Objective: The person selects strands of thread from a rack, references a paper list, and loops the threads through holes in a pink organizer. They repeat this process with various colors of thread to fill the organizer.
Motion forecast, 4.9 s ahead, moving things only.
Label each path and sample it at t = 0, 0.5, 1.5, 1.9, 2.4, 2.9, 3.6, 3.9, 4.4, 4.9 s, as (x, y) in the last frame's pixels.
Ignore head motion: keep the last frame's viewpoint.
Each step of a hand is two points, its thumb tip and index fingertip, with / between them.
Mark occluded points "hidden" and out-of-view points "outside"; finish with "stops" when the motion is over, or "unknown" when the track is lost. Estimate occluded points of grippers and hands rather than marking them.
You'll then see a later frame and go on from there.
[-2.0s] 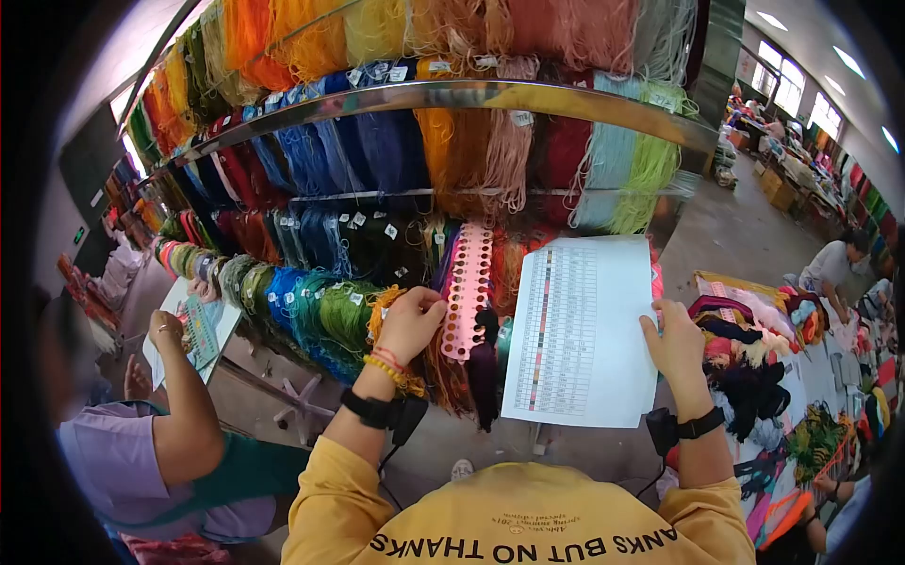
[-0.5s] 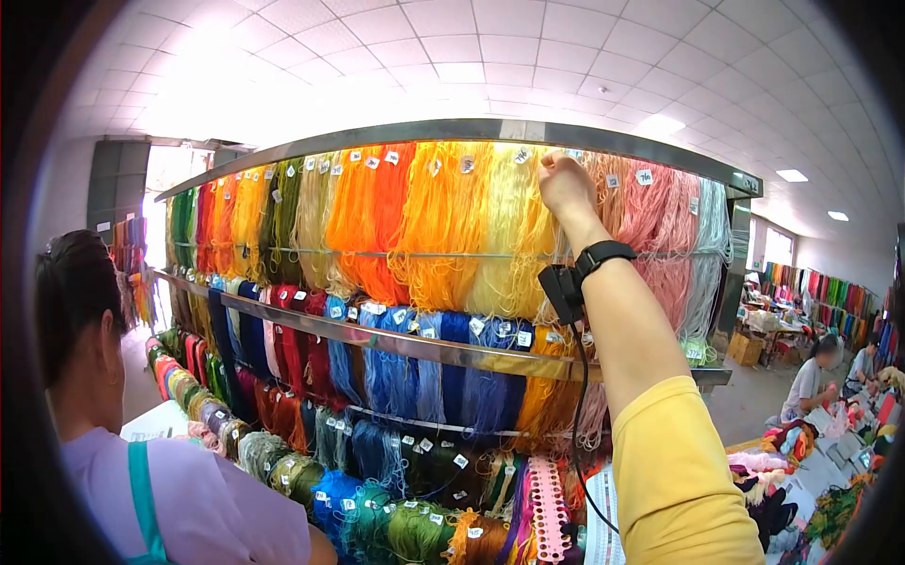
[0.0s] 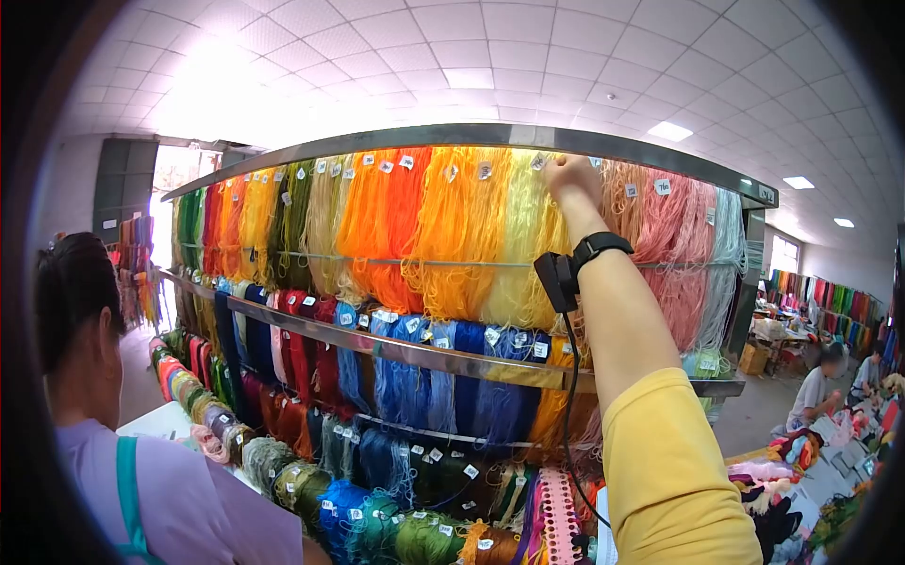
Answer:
pink perforated thread organizer: (557, 520) (557, 520) (561, 520) (560, 521) (563, 519) (569, 520) (565, 522) (573, 524) (577, 525) (617, 521)
yellow thread strand: hidden hidden hidden (644, 542) (650, 539) (635, 538) (562, 543) (522, 553) outside (552, 556)

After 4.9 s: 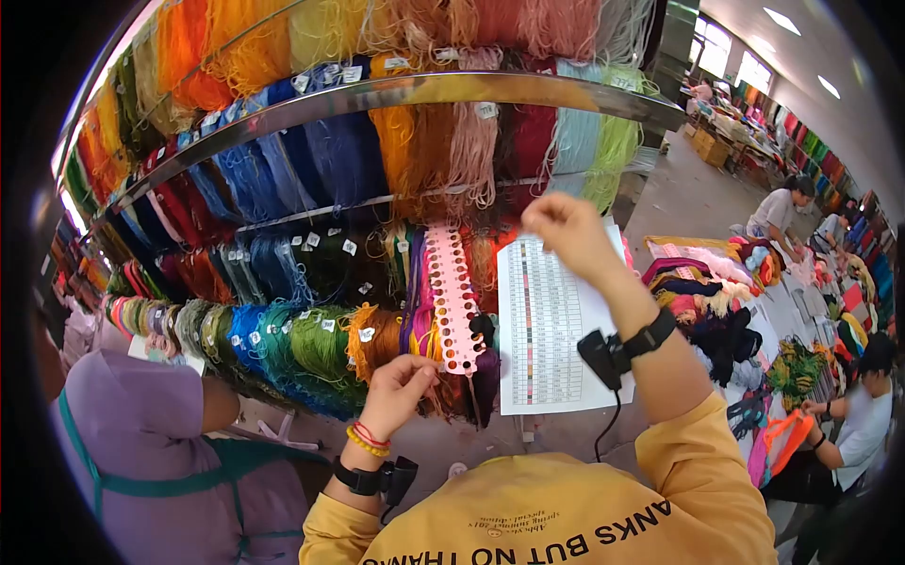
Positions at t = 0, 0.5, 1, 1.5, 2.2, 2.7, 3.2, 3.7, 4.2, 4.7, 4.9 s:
left hand: (429, 369)/(436, 367) (486, 260)/(488, 260) (496, 152)/(497, 130) (496, 162)/(500, 151) (517, 174)/(520, 169) (545, 133)/(548, 136) (547, 130)/(553, 132) (549, 130)/(552, 135) (551, 132)/(553, 139) (543, 147)/(547, 148) (546, 151)/(549, 151)
right hand: (526, 223)/(526, 221) (538, 121)/(541, 123) (541, 130)/(545, 132) (545, 131)/(545, 134) (546, 140)/(548, 146) (550, 144)/(546, 147) (558, 144)/(551, 148) (560, 147)/(554, 148) (562, 148)/(554, 152) (552, 141)/(550, 145) (546, 140)/(545, 143)

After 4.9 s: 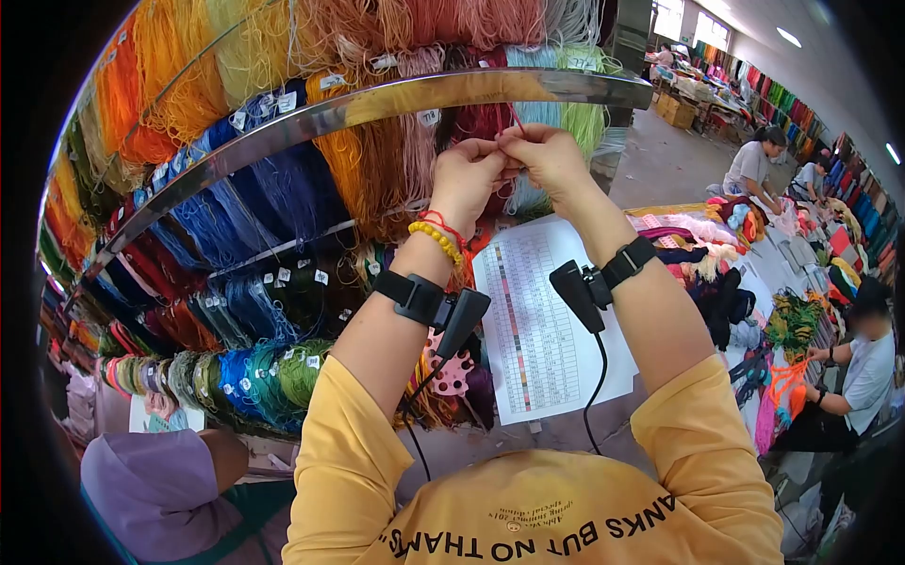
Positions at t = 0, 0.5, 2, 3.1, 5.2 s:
bunch of crimson thread strands: (505, 144) (515, 140) (518, 128) (516, 135) (609, 488)
left hand: (505, 150)/(509, 149) (498, 151)/(502, 151) (499, 124)/(501, 120) (481, 123)/(482, 126) (488, 99)/(495, 97)
right hand: (504, 139)/(503, 141) (517, 135)/(513, 139) (515, 117)/(513, 125) (528, 118)/(520, 123) (673, 549)/(674, 547)

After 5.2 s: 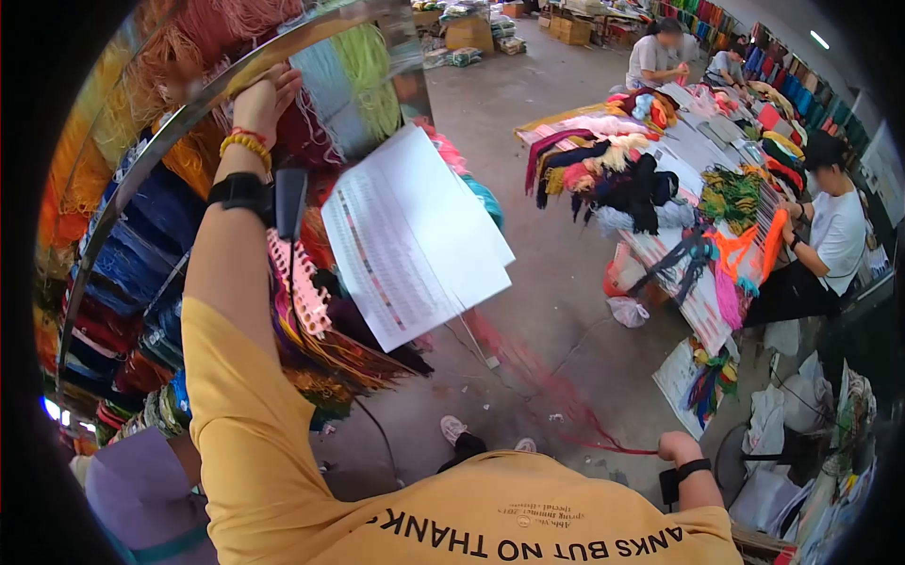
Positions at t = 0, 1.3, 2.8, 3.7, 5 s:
pink perforated thread organizer: (297, 282) (297, 282) (269, 269) (280, 280) (282, 282)
bunch of crimson thread strands: (559, 398) (553, 433) (307, 327) (300, 330) (304, 341)
left hand: (271, 75)/(282, 70) (512, 413)/(507, 419) (302, 314)/(306, 303) (291, 350)/(294, 341) (290, 336)/(306, 331)
right hand: (654, 449)/(655, 447) (553, 387)/(538, 359) (305, 319)/(302, 304) (317, 319)/(313, 305) (304, 299)/(323, 284)

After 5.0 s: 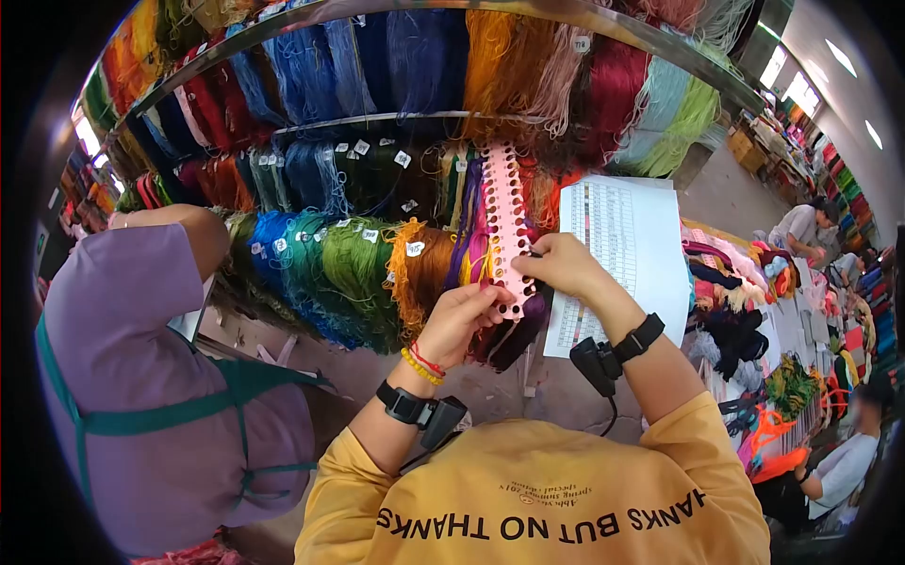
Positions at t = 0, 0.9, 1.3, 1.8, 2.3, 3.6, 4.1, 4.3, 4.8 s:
bunch of crimson thread strands: (501, 304) (410, 346) (484, 312) hidden hidden hidden hidden hidden hidden
left hand: (491, 289)/(507, 295) (298, 403)/(303, 410) (486, 316)/(491, 316) (485, 305)/(483, 312) (489, 307)/(491, 310) (482, 308)/(482, 300) unknown
right hand: (521, 263)/(542, 262) (537, 254)/(535, 254) (513, 267)/(516, 271) (646, 317)/(638, 302) (628, 347)/(619, 321) (616, 349)/(608, 318) (615, 350)/(605, 318) (615, 348)/(605, 315) (616, 309)/(613, 269)

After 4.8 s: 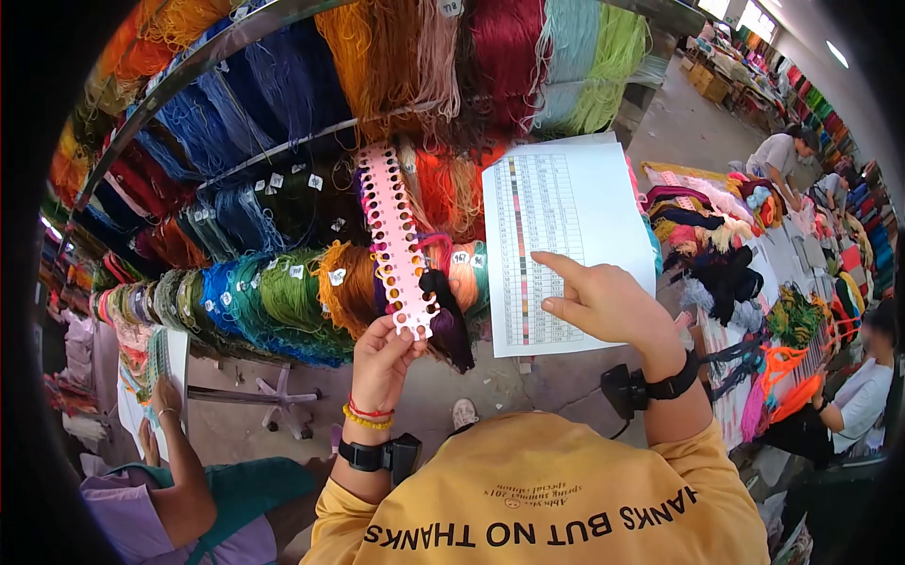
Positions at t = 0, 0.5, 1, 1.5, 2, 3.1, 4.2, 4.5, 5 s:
pink perforated thread organizer: (394, 243) (398, 239) (401, 232) (405, 227) (402, 230) (398, 231) (400, 239) (409, 233) (412, 234)
golden-brown thread strand: hidden hidden hidden hidden hidden (371, 65) (624, 366) (601, 360) (549, 347)
left hand: (407, 330)/(407, 319) (402, 328)/(405, 314) (404, 323)/(405, 310) (406, 311)/(408, 299) (399, 322)/(406, 310) (326, 358)/(332, 347) (372, 340)/(377, 324) (386, 343)/(392, 333) (392, 322)/(402, 309)
right hand: (553, 306)/(543, 258) (531, 259)/(529, 207) (528, 221)/(535, 179) (535, 215)/(546, 177) (540, 218)/(552, 181) (360, 29)/(380, 35) (727, 383)/(728, 390) (828, 353)/(826, 342) (410, 309)/(415, 305)

